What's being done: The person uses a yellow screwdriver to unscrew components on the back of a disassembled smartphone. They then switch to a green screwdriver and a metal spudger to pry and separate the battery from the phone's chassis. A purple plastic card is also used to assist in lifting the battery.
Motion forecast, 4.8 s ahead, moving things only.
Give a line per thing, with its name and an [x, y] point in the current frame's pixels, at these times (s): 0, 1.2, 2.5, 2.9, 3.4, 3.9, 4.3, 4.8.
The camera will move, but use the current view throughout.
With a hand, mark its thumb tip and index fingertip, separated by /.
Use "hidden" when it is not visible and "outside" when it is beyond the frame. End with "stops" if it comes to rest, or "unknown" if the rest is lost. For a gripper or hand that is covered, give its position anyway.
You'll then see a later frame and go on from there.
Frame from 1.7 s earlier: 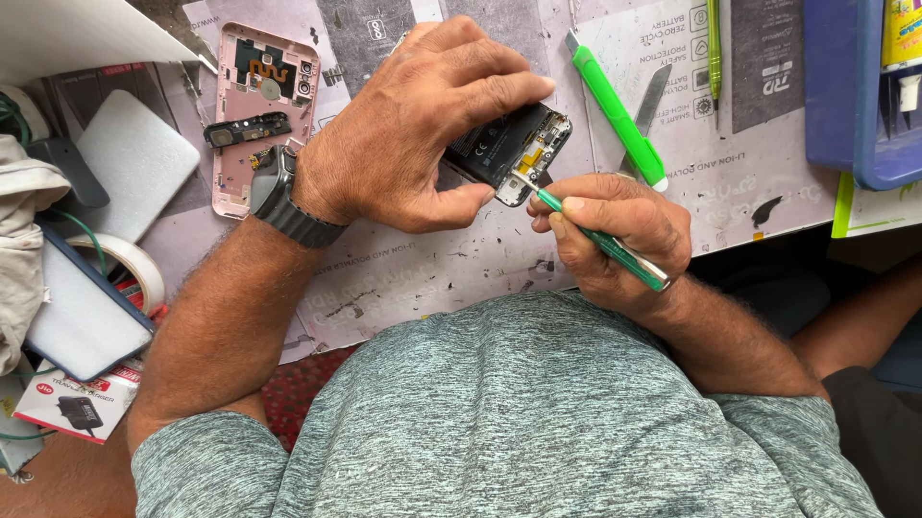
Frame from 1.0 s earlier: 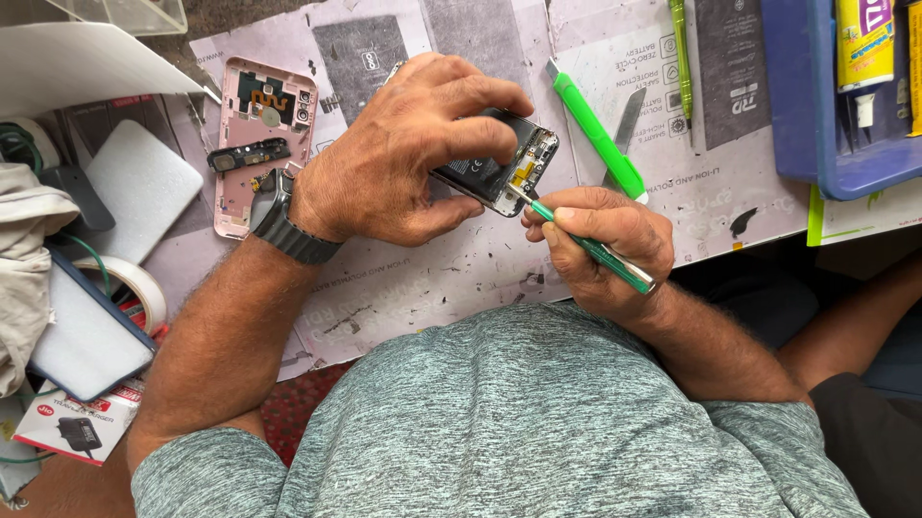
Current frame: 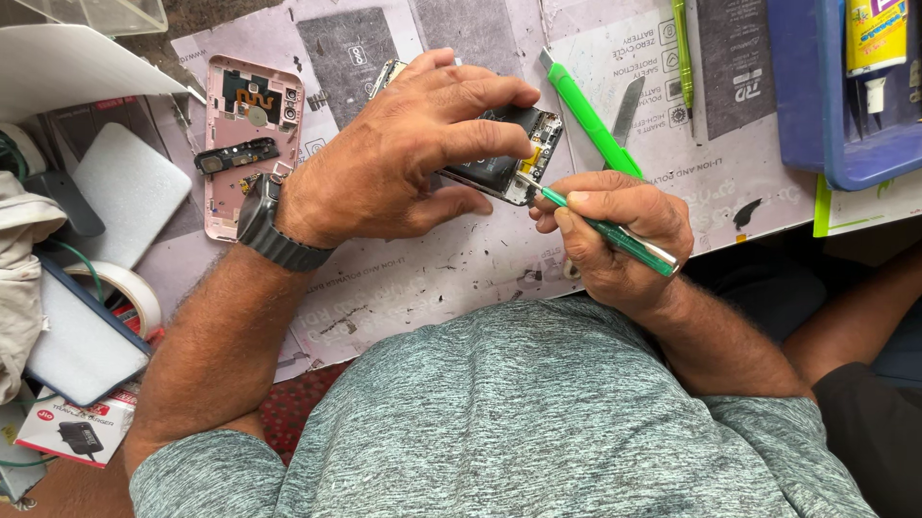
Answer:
disassembled smartphone with black battery: [487, 161] [486, 158] [485, 164] [487, 125] [488, 131] stops
green screwdriver: [601, 227] [597, 232] [596, 238] [599, 226] [612, 184] [608, 164] [602, 157] [601, 170]
left hand: [482, 214]/[532, 156] [480, 218]/[521, 162] [487, 229]/[525, 171] [487, 232]/[524, 175] [488, 229]/[523, 177] [483, 224]/[524, 182] [481, 223]/[526, 182] [479, 220]/[518, 182]
right hand: [566, 208]/[578, 195] [563, 218]/[573, 206] [556, 217]/[567, 207] [555, 214]/[564, 201] [570, 193]/[573, 183] [573, 185]/[571, 177] [575, 179]/[570, 173] [570, 190]/[564, 179]

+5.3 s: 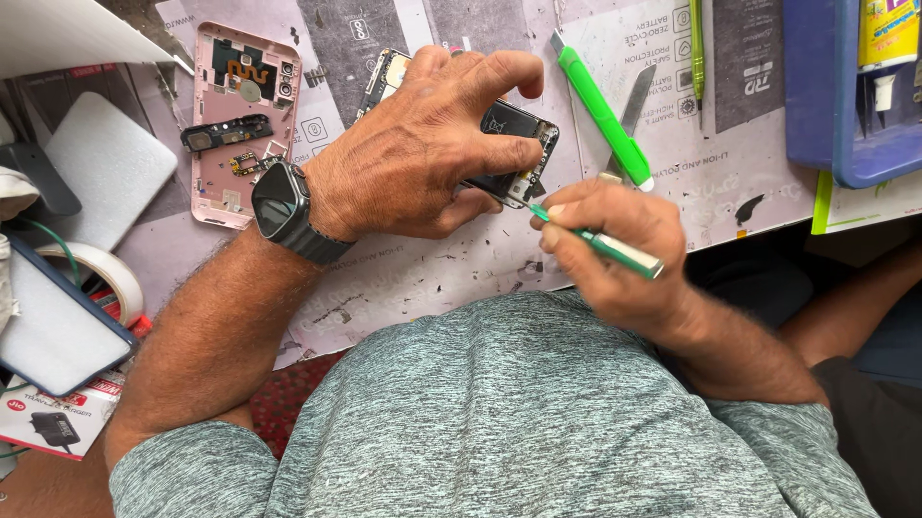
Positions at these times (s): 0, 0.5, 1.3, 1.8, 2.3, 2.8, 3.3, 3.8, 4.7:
disassembled smartphone with black battery: [498, 124] [502, 114] [498, 111] [499, 112] [499, 115] [499, 113] [498, 111] [500, 105] [498, 96]
green screwdriver: [588, 237] [590, 243] [587, 251] [593, 249] [594, 244] [596, 245] [595, 241] [696, 195] [678, 106]
left hand: [484, 201]/[527, 166] [498, 215]/[533, 166] [496, 218]/[533, 165] [498, 214]/[527, 176] [503, 208]/[532, 170] [506, 210]/[527, 173] [506, 211]/[524, 170] [506, 200]/[524, 162] [496, 195]/[521, 156]
right hand: [552, 229]/[558, 217] [559, 236]/[571, 224] [554, 235]/[567, 225] [560, 234]/[573, 223] [560, 228]/[576, 218] [561, 228]/[579, 218] [562, 224]/[577, 213] [679, 164]/[699, 162] outside

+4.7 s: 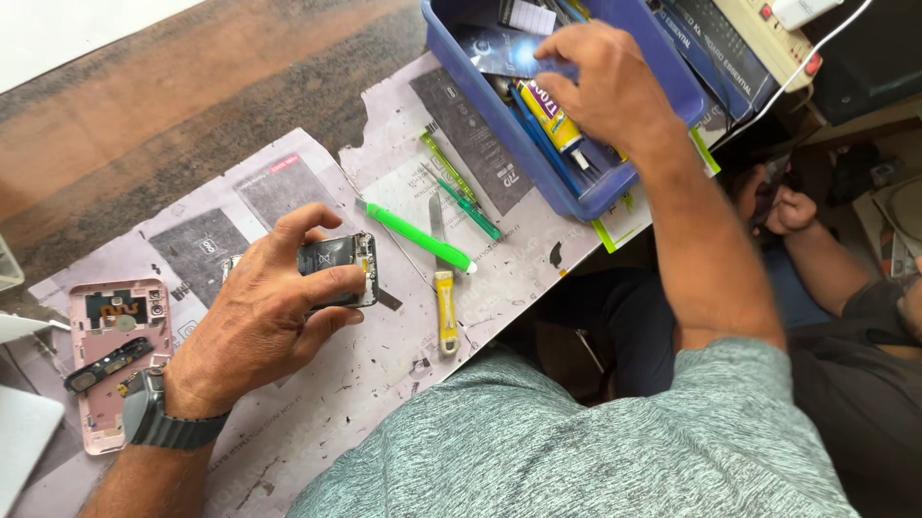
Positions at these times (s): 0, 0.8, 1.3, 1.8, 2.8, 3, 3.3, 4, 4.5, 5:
disassembled smartphone with black battery: [326, 259] [340, 266] [343, 269] [343, 268] [341, 269] [341, 268] [341, 268] [344, 263] [327, 252] [310, 242]
purple plastic card: [504, 53] [484, 141] [465, 225] [436, 354] [427, 350] [427, 348] [435, 330] [452, 340] [509, 339] [472, 298]
left hand: [357, 323]/[359, 290] [374, 326]/[370, 301] [382, 328]/[380, 302] [379, 330]/[378, 298] [380, 329]/[378, 298] [382, 329]/[379, 298] [383, 330]/[382, 300] [387, 319]/[383, 295] [389, 299]/[369, 274] [379, 284]/[353, 260]
right hand: [540, 79]/[540, 55] [515, 136]/[518, 115] [477, 266]/[484, 216] [457, 360]/[456, 341] [444, 355]/[451, 341] [449, 353]/[453, 339] [433, 331]/[421, 311] [439, 380]/[443, 295] [505, 397]/[496, 269] [464, 296]/[461, 214]

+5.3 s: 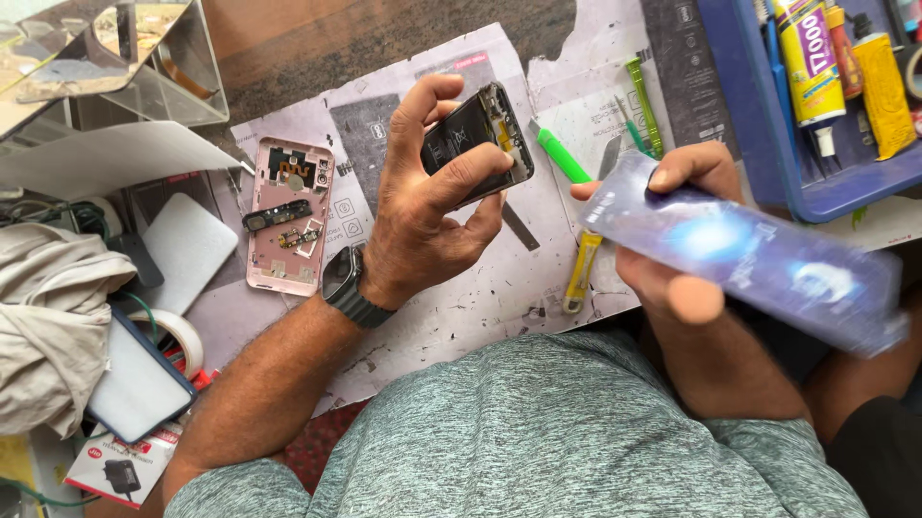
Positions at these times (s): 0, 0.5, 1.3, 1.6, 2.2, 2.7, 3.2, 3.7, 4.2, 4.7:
disassembled smartphone with black battery: [467, 137] [473, 140] [442, 133] [441, 142] [440, 147] [438, 141] [470, 178] [473, 155] [474, 149] [472, 162]
purple plastic card: [738, 252] [718, 169] [672, 188] [510, 243] [464, 263] stops
flat metal spudger: [516, 223] [516, 223] [516, 223] [516, 223] [508, 203] [570, 237] [560, 222] [570, 242] [533, 211] [573, 217]
left hand: [503, 187]/[509, 165] [507, 189]/[513, 164] [472, 165]/[430, 97] [472, 163]/[423, 109] [462, 167]/[422, 125] [467, 189]/[467, 143] [476, 203]/[480, 144] [478, 193]/[508, 174] [488, 196]/[511, 158] [490, 193]/[479, 136]
right hand: [675, 249]/[666, 175] [665, 220]/[660, 80] [628, 240]/[613, 225] [533, 263]/[528, 256] [535, 216]/[539, 203] [606, 245]/[578, 212] [594, 253]/[611, 202] [591, 263]/[581, 223] [530, 207]/[542, 181] [592, 215]/[633, 193]

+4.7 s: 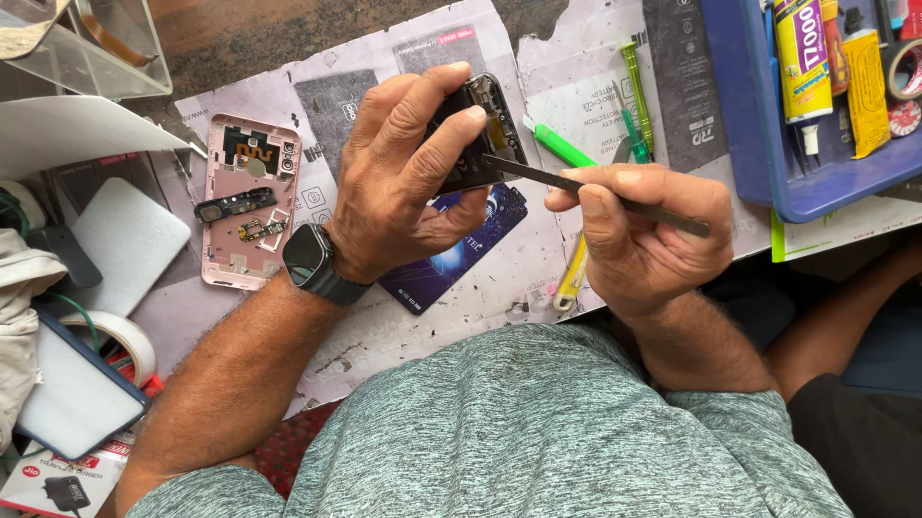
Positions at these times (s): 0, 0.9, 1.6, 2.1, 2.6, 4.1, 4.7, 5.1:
disassembled smartphone with black battery: [470, 141] [470, 147] [475, 147] [476, 151] [482, 153] [475, 133] [484, 156] [482, 158]
flat metal spudger: [596, 194] [572, 218] [594, 218] [593, 217] [582, 234] [628, 167] [621, 166] [611, 160]
left hand: [484, 175]/[480, 111] [485, 176]/[475, 96] [487, 171]/[480, 99] [484, 175]/[485, 101] [510, 191]/[487, 121] [497, 201]/[507, 153] [493, 197]/[499, 132] [485, 197]/[493, 138]
right hand: [596, 197]/[639, 174] [543, 190]/[560, 182] [550, 188]/[565, 172] [547, 186]/[558, 173] [539, 194]/[547, 184] [563, 158]/[570, 146] [554, 157]/[561, 148] [542, 160]/[549, 151]

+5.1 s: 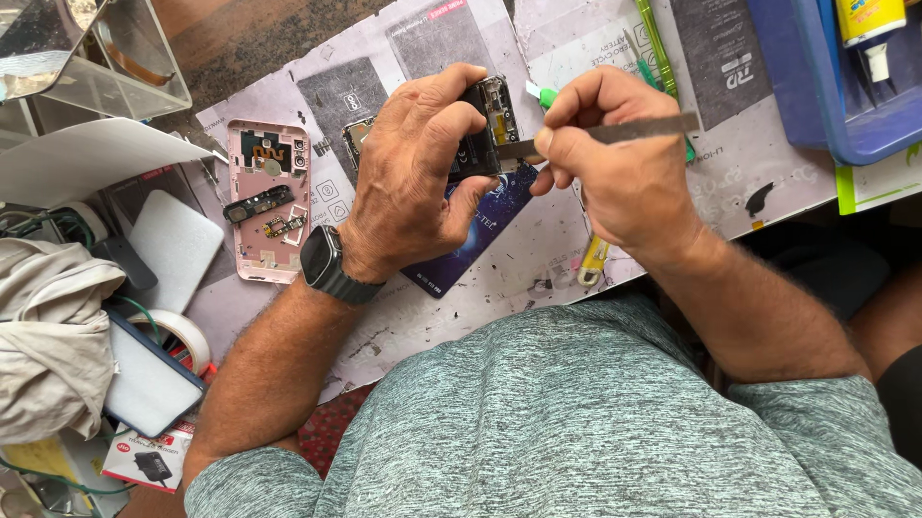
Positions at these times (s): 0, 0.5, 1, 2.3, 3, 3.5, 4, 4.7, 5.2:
disassembled smartphone with black battery: [475, 141] [473, 141] [462, 138] [467, 138] [460, 141] [463, 147] [462, 147] [454, 154] [466, 166]
flat metal spudger: [598, 135] [590, 126] [588, 129] [590, 134] [595, 121] [590, 108] [578, 114] [582, 133] [571, 204]
left hand: [490, 181]/[477, 121] [486, 175]/[477, 123] [485, 174]/[460, 116] [486, 184]/[473, 132] [497, 182]/[479, 128] [479, 178]/[485, 131] [479, 175]/[477, 127] [472, 189]/[474, 132] [478, 206]/[491, 123]
right hand: [545, 134]/[552, 123] [549, 118]/[554, 107] [547, 118]/[549, 107] [550, 120]/[552, 110] [534, 123]/[551, 106] [528, 121]/[552, 115] [519, 128]/[540, 125] [527, 165]/[539, 141] [524, 203]/[516, 193]

